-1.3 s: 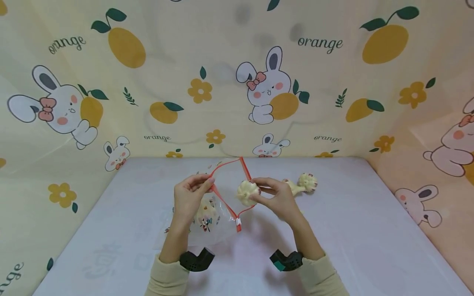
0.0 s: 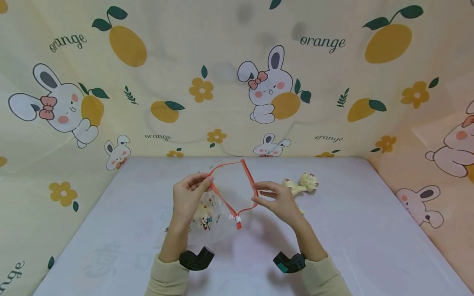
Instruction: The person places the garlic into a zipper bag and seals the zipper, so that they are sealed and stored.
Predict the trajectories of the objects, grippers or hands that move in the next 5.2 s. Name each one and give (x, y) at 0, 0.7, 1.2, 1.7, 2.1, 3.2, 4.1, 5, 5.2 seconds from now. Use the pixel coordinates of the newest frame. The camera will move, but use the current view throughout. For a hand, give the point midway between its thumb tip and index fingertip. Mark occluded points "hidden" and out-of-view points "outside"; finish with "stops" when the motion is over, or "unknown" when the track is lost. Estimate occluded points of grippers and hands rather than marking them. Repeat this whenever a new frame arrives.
garlic bulb: (288, 208) (288, 208) (288, 208) (288, 208) (288, 208) (288, 209) (288, 208) (282, 197) (281, 196)
right hand: (257, 192) (278, 194) (288, 194) (291, 197) (292, 197) (289, 205) (290, 206) (286, 195) (285, 193)

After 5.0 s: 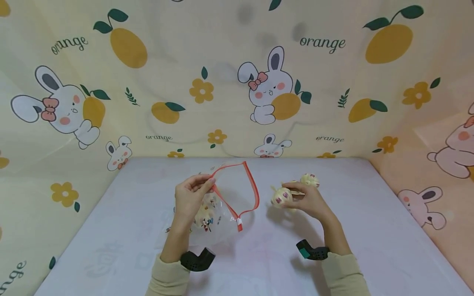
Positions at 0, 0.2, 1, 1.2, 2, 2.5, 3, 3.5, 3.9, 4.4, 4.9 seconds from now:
garlic bulb: (282, 198) (281, 197) (269, 191) (270, 191) (262, 191) (256, 191) (252, 192) (247, 193) (244, 195) (243, 196) (219, 204)
right hand: (286, 196) (285, 194) (273, 188) (273, 188) (267, 187) (261, 189) (257, 189) (252, 192) (249, 193) (248, 194) (254, 192)

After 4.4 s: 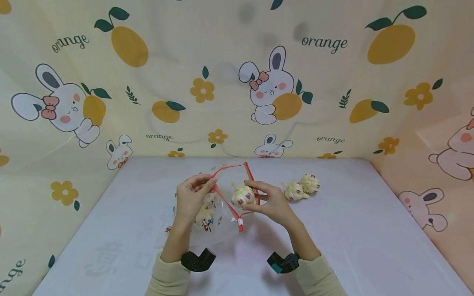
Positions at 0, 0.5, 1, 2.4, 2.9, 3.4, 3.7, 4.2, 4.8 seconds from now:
garlic bulb: (243, 197) (219, 204) stops
right hand: (248, 195) (254, 192) (269, 187) (297, 181) (300, 182) (301, 184) (300, 186) stops

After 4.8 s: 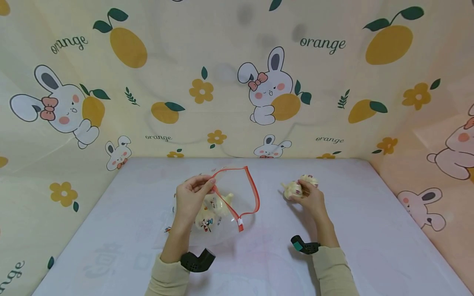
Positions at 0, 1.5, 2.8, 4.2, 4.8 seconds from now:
garlic bulb: (293, 192) (291, 188) (287, 182) (282, 178) (277, 179)
right hand: (298, 188) (297, 186) (294, 180) (290, 177) (285, 178)

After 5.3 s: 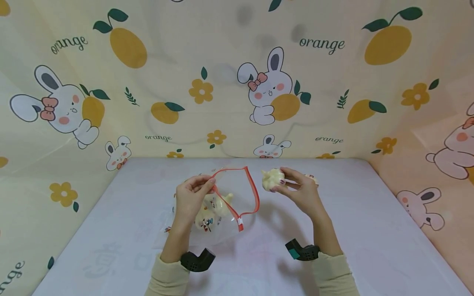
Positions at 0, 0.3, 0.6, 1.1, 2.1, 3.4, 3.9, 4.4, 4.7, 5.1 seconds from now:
garlic bulb: (273, 180) (269, 182) (266, 183) (261, 186) (251, 190) (238, 197) (235, 199) (231, 204) stops
right hand: (281, 178) (278, 180) (273, 181) (268, 184) (258, 189) (245, 196) (241, 199) (240, 198) (243, 196) (249, 193)

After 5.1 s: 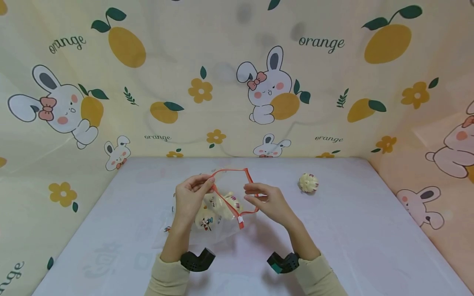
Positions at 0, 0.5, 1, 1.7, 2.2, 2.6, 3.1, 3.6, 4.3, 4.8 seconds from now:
right hand: (248, 192) (257, 187) (269, 181) (286, 175) (294, 175) (302, 175) (308, 177) (317, 177) (318, 179) (317, 181)

